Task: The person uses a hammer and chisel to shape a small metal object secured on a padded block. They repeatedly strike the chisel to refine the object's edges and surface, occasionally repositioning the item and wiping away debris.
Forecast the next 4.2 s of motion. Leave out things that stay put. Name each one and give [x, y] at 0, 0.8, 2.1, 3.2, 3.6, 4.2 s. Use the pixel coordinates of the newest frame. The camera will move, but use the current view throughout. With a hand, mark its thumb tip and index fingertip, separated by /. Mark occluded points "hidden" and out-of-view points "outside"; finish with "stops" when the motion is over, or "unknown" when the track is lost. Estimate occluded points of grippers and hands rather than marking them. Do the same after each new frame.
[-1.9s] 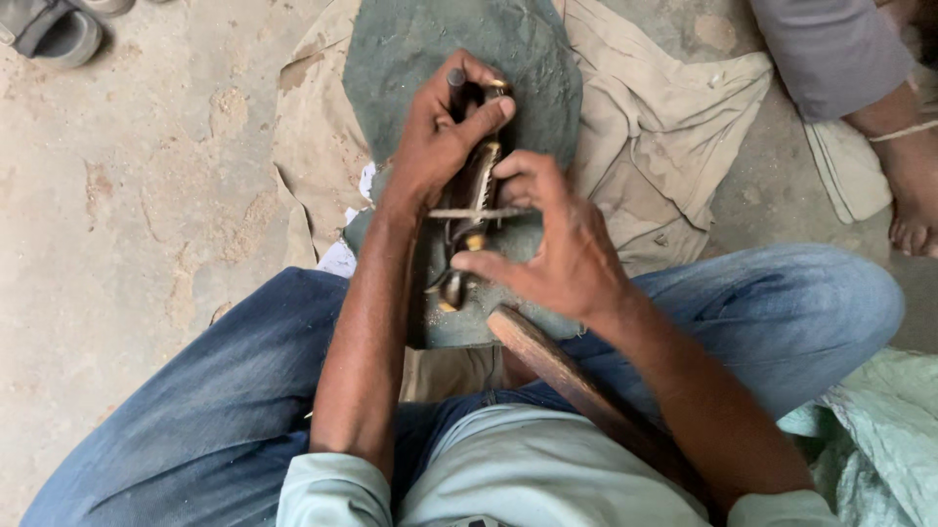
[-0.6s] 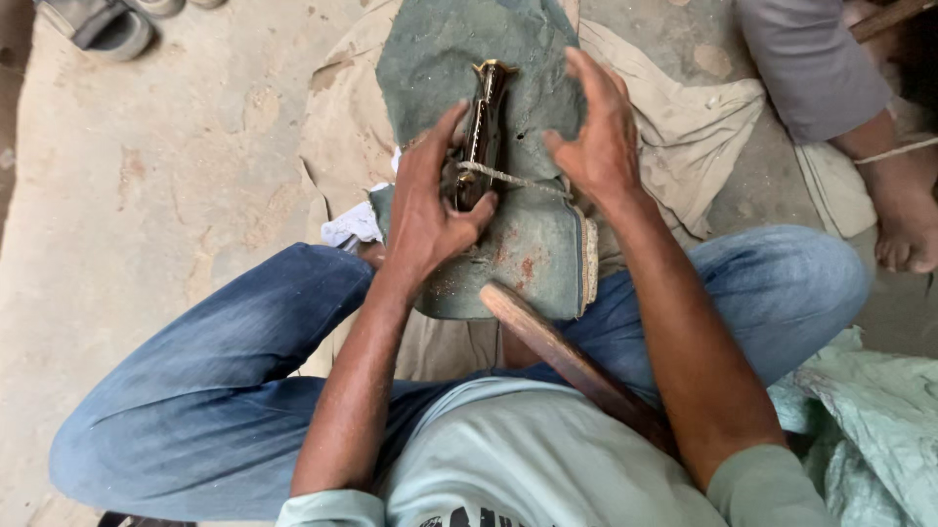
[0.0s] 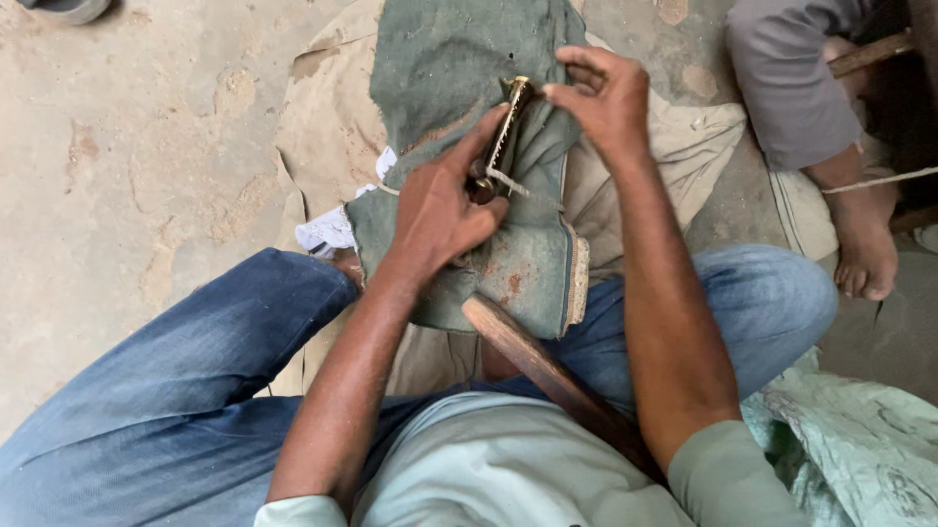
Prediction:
dark ornate brass piece: [501, 142] [532, 147] [547, 154] [547, 165] [507, 189] [507, 189]
small steel chisel: hidden hidden hidden hidden [498, 167] [373, 350]
wooden mallet stick: [554, 381] [554, 381] [554, 381] [574, 412] [551, 376] [638, 298]
left hand: [494, 206]/[495, 108] [537, 201]/[525, 112] [538, 202]/[529, 120] [546, 204]/[536, 129] [493, 182]/[514, 147] [402, 320]/[394, 328]
right hand: [531, 79]/[549, 32] [556, 239]/[569, 174] [550, 247]/[570, 168] [549, 343]/[564, 304] [552, 402]/[568, 385] [606, 314]/[621, 300]

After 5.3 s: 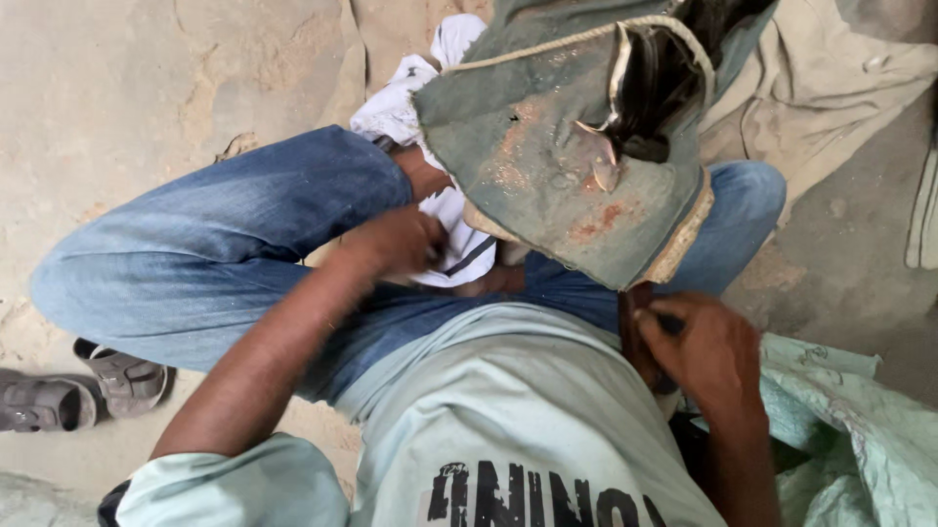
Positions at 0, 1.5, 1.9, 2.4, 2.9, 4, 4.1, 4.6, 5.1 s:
dark ornate brass piece: [655, 81] [655, 81] [655, 81] [657, 64] [721, 60] [677, 81] [673, 80] [678, 74] [659, 67]
white rag with dark stripes: [432, 168] [464, 204] [394, 151] [390, 130] [390, 130] [435, 217] [431, 218] [416, 174] [415, 186]
thin beige rope: [586, 37] [586, 37] [586, 37] [586, 37] [586, 37] [585, 40] [580, 43] [612, 25] [612, 25]
left hand: [436, 265]/[446, 254] [410, 156]/[410, 136] [390, 216]/[388, 222] [632, 87]/[582, 31] [658, 155]/[691, 67] [447, 53]/[468, 20] [441, 78]/[465, 59] [461, 23]/[471, 14] outside
right hand: [638, 312]/[654, 300] [511, 271]/[511, 268] [506, 275]/[489, 260] [733, 128]/[757, 76] [727, 57]/[734, 22] [659, 84]/[718, 10] [658, 85]/[719, 13] [665, 84]/[715, 13] [646, 63]/outside

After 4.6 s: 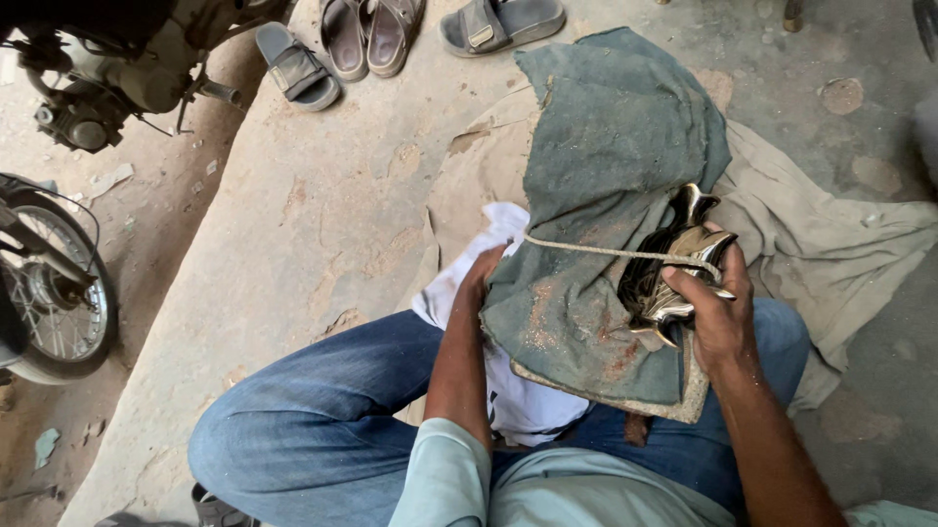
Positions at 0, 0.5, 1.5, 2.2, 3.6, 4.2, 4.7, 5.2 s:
dark ornate brass piece: [679, 266] [662, 262] [662, 272] [636, 271] [619, 255] [620, 258] [610, 252] [624, 251]
small steel chisel: hidden hidden hidden [475, 209] [489, 233] hidden hidden [456, 260]
thin beige rope: [623, 253] [623, 253] [607, 253] [602, 250] [560, 243] [569, 261] [579, 269] [589, 256]
left hand: [520, 238]/[527, 231] [490, 225]/[497, 218] [543, 243]/[540, 245] [508, 195]/[505, 181] [501, 225]/[515, 216] [507, 252]/[514, 241] [514, 277]/[500, 284] [483, 251]/[479, 234]
right hand: [672, 273]/[699, 224] [652, 262]/[697, 215] [647, 270]/[655, 240] [633, 266]/[661, 221] [599, 274]/[609, 242] [601, 263]/[654, 195] [586, 265]/[652, 198] [586, 275]/[642, 192]

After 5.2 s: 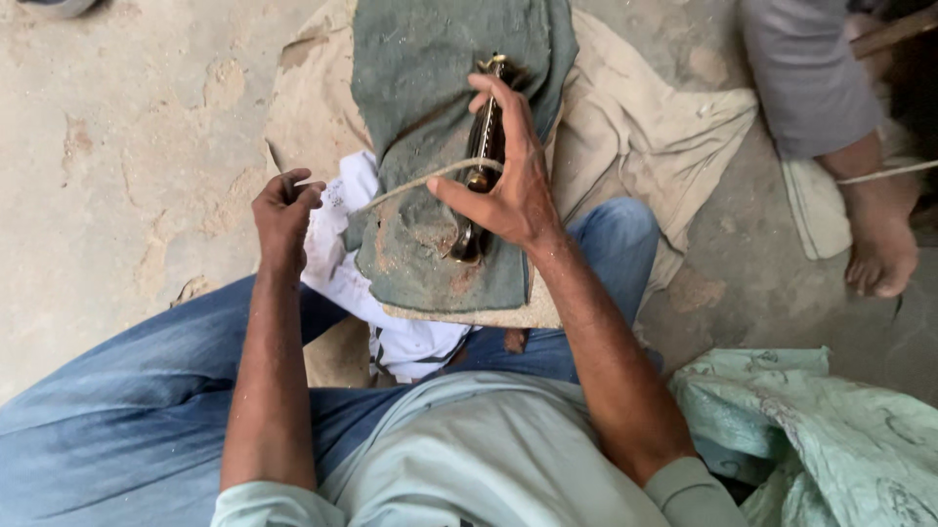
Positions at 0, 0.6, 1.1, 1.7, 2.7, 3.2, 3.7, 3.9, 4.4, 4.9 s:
dark ornate brass piece: [481, 158] [481, 161] [478, 162] [477, 158] [469, 150] [461, 155] stops
small steel chisel: [293, 190] [314, 176] [343, 125] [343, 102] [334, 189] [313, 168] [340, 190] [338, 181] [349, 175] [388, 143]
left hand: [325, 175]/[317, 156] [342, 174]/[329, 147] [366, 145]/[358, 118] [416, 124]/[320, 15] [348, 196]/[345, 169] [314, 174]/[305, 146] [347, 202]/[329, 155] [341, 192]/[335, 156] [358, 195]/[351, 152] [406, 177]/[397, 135]
right hand: [432, 185]/[475, 80] [449, 195]/[486, 79] [439, 189]/[467, 72] [438, 195]/[474, 72] [456, 182]/[443, 86] [507, 137]/[535, 73] [501, 206]/[506, 197] [504, 214]/[508, 206] [499, 218]/[499, 210] [643, 133]/[676, 80]

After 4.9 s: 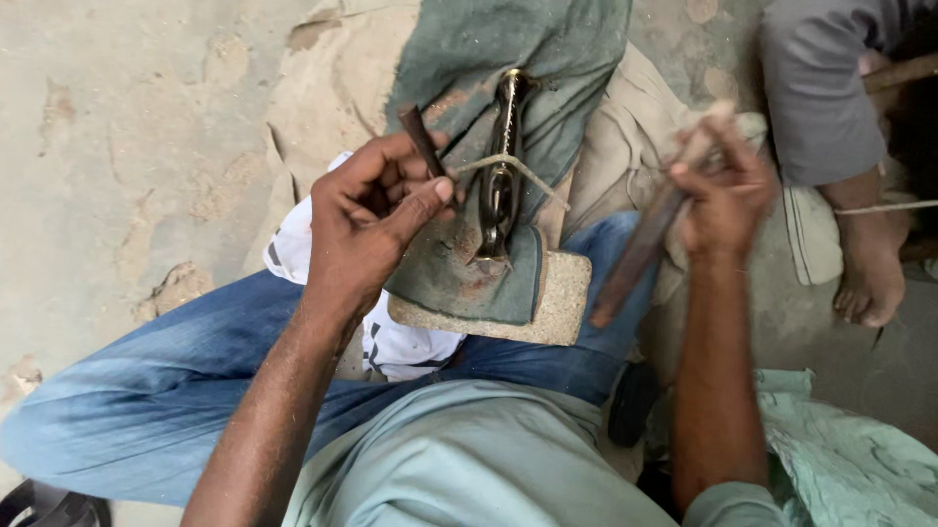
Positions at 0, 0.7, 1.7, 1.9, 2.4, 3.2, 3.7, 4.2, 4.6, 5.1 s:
small steel chisel: [428, 152] [486, 135] [481, 154] [480, 158] [476, 146] [487, 146] [454, 134] [474, 126] [482, 143] [489, 144]
wooden mallet stick: [660, 217] [733, 154] [656, 189] [713, 135] [667, 127] [665, 118] [885, 118] [700, 55] [865, 38] [662, 101]
left hand: [443, 189]/[437, 144] [501, 168]/[481, 107] [494, 183]/[490, 156] [490, 181]/[484, 136] [492, 178]/[482, 137] [494, 177]/[483, 127] [475, 163]/[452, 111] [492, 167]/[456, 109] [496, 180]/[469, 127] [496, 179]/[471, 120]
right hand: [670, 157]/[708, 109] [651, 221]/[690, 180] [760, 210]/[769, 170] [757, 180]/[773, 143] [726, 156]/[737, 115] [785, 168]/[787, 113] [779, 142]/[830, 109] [768, 118]/[782, 37] [770, 123]/[749, 49] [768, 147]/[752, 84]

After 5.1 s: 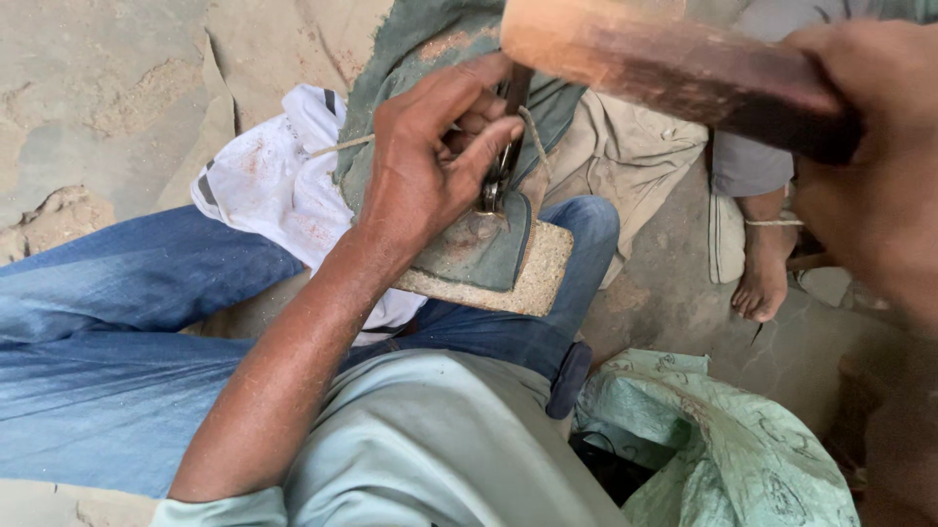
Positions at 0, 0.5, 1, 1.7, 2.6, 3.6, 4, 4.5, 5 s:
small steel chisel: [516, 91] [447, 80] [451, 80] [516, 98] [511, 97] [516, 114] [518, 149] [506, 148] hidden
wooden mallet stick: [696, 76] [851, 85] [769, 142] [860, 75] [905, 86] [837, 111] [684, 143] [666, 141] [662, 158]
left hand: [513, 130]/[504, 60] [467, 126]/[449, 68] [467, 124]/[461, 75] [512, 145]/[503, 71] [517, 144]/[508, 74] [515, 160]/[512, 91] [517, 164]/[519, 124] [509, 170]/[499, 118] [511, 180]/[506, 153]
right hand: [783, 135]/[786, 71] [737, 143]/[769, 110] [710, 177]/[723, 153] [803, 169]/[824, 155] [832, 143]/[823, 102] [779, 172]/[794, 103] [793, 210]/[800, 153] [785, 219]/[796, 166] [750, 226]/[794, 182]

